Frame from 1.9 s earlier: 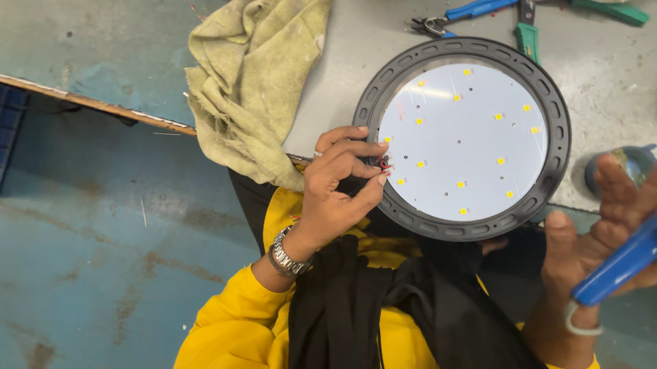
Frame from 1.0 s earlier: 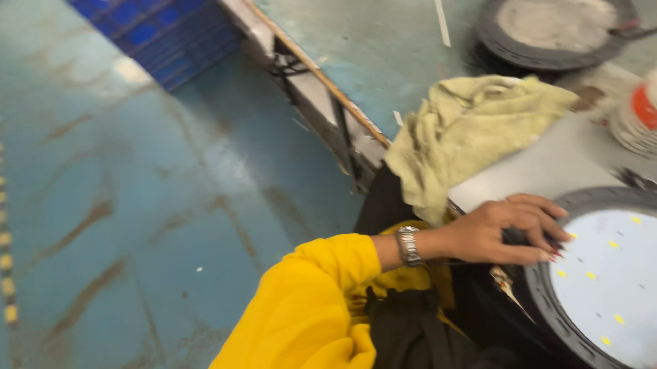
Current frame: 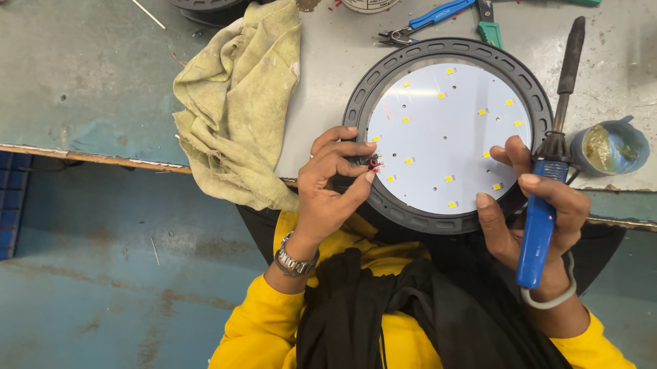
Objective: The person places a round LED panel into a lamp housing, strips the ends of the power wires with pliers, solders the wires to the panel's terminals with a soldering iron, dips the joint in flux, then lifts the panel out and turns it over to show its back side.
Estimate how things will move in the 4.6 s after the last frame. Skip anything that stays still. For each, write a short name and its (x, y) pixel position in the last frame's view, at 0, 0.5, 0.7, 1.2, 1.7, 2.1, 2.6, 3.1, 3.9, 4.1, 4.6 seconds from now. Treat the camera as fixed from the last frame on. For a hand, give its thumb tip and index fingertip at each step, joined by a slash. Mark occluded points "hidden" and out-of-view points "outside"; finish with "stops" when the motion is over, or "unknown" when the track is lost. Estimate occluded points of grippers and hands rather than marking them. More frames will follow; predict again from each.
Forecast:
blue-handled soldering iron: (549, 172) (604, 194) outside outside outside outside (598, 108) outside outside outside outside
small blue flux cup: (610, 149) (610, 149) (610, 149) (610, 149) (549, 125) (517, 108) (521, 109) (573, 87) (592, 84) stops
power cable with red and black wires: (374, 164) (371, 164) (361, 170) (346, 173) (344, 173) (342, 173) (338, 180) (302, 184) (311, 192) (327, 191) (349, 177)
left hand: (370, 176)/(361, 177) (365, 178)/(355, 177) (355, 176)/(348, 178) (344, 181)/(337, 181) (342, 179)/(334, 182) (340, 181)/(332, 184) (332, 186)/(328, 187) (298, 190)/(293, 191) (308, 196)/(301, 202) (324, 198)/(316, 201) (347, 182)/(338, 186)
right hand: (478, 196)/(531, 180) (544, 206)/(590, 193) outside outside outside outside (532, 154)/(582, 104) (538, 115)/(638, 53) outside (640, 146)/outside (607, 183)/(634, 169)

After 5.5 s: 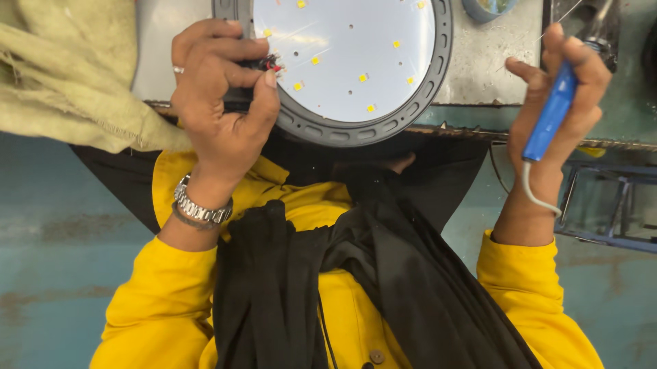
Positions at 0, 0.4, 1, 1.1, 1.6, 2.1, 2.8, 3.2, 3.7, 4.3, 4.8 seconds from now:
blue-handled soldering iron: (575, 67) (629, 88) (626, 144) (595, 147) (581, 142) (588, 132) (614, 120) (647, 111) (638, 103) (568, 53) (523, 41)
power cable with red and black wires: (271, 65) (274, 64) (261, 80) (259, 82) (255, 87) (254, 90) (253, 93) (256, 94) (270, 75) (282, 57) (280, 60)
left hand: (272, 76)/(256, 81) (275, 74)/(258, 79) (260, 87)/(248, 97) (256, 89)/(244, 99) (253, 100)/(240, 102) (249, 103)/(237, 105) (252, 108)/(238, 107) (251, 105)/(239, 106) (268, 87)/(255, 85) (282, 76)/(271, 73) (279, 76)/(266, 75)
right hand: (545, 63)/(573, 41) (599, 102)/(643, 71) (642, 128)/(635, 130) (610, 129)/(605, 131) (578, 127)/(582, 126) (586, 117)/(591, 116) (626, 100)/(620, 106) outside/(652, 98) outside/(634, 110) (563, 84)/(571, 97) (553, 29)/(521, 48)

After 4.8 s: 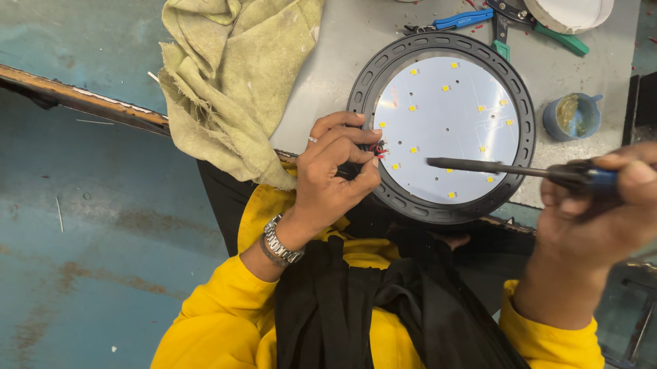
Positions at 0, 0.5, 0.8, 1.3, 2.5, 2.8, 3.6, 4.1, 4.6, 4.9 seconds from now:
blue-handled soldering iron: (606, 179) (545, 177) (540, 178) (549, 183) (540, 180) (548, 180) (521, 189) (542, 186) (541, 185) (547, 187)
left hand: (373, 161)/(364, 159) (373, 161)/(363, 161) (373, 161)/(364, 160) (373, 161)/(362, 161) (367, 160)/(358, 156) (369, 160)/(358, 156) (369, 160)/(359, 157) (368, 162)/(357, 159) (366, 164)/(358, 159) (359, 165)/(356, 158)
right hand: (639, 177)/(603, 184) (560, 167)/(543, 172) (554, 165)/(539, 171) (569, 170)/(549, 175) (559, 167)/(542, 174) (568, 166)/(553, 172) (528, 175)/(519, 183) (558, 173)/(542, 183) (558, 171)/(542, 181) (566, 173)/(552, 180)

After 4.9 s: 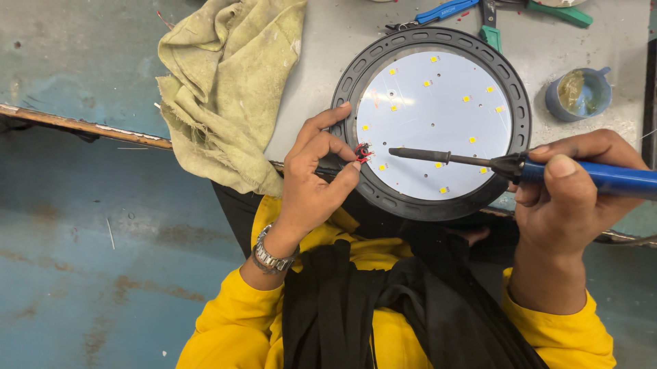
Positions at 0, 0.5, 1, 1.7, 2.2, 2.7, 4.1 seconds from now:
blue-handled soldering iron: (547, 172) (544, 169) (633, 188) outside outside hidden hidden
left hand: (352, 166)/(348, 160) (362, 155)/(356, 140) (356, 155)/(353, 138) (332, 155)/(329, 142) (322, 154)/(312, 117) (332, 108)/(342, 88) (387, 66)/(388, 55)
right hand: (563, 156)/(553, 164) (562, 154)/(549, 161) outside/(626, 189) outside outside outside (438, 202)/(547, 112)

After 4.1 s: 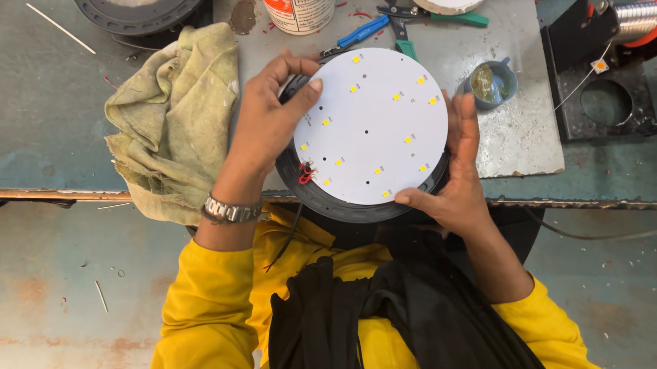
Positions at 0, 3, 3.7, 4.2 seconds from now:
round white LED panel: (371, 127) (216, 155) (178, 152) (171, 155)
blue-handled cutting pliers: (354, 38) hidden (230, 71) (223, 81)
power cable with red and black wires: (305, 173) (281, 171) (209, 184) (192, 189)
left hand: (318, 85)/(318, 74) (266, 177)/(253, 156) (250, 173)/(243, 148) (255, 173)/(246, 152)

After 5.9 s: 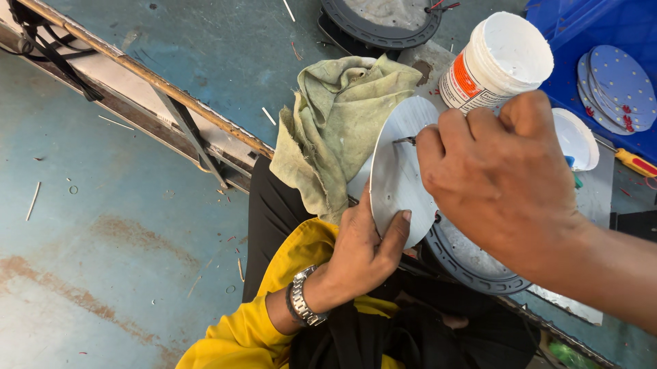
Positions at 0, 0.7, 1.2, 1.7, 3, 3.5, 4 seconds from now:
round white LED panel: (404, 171) (414, 167) (407, 164) (411, 164) (386, 177) (387, 175) (381, 176)
blue-handled cutting pliers: (415, 140) (445, 139) (421, 178) (411, 180) (522, 223) hidden hidden
left hand: (405, 216)/(390, 169) (404, 201)/(393, 161) (408, 211)/(400, 176) (411, 214)/(400, 171) (342, 191)/(349, 193) (336, 192)/(341, 191) (331, 194)/(331, 195)
right hand: (455, 145)/(459, 159) (465, 150)/(472, 131) (439, 199)/(451, 180) (461, 200)/(451, 186) (516, 232)/(517, 214) unknown

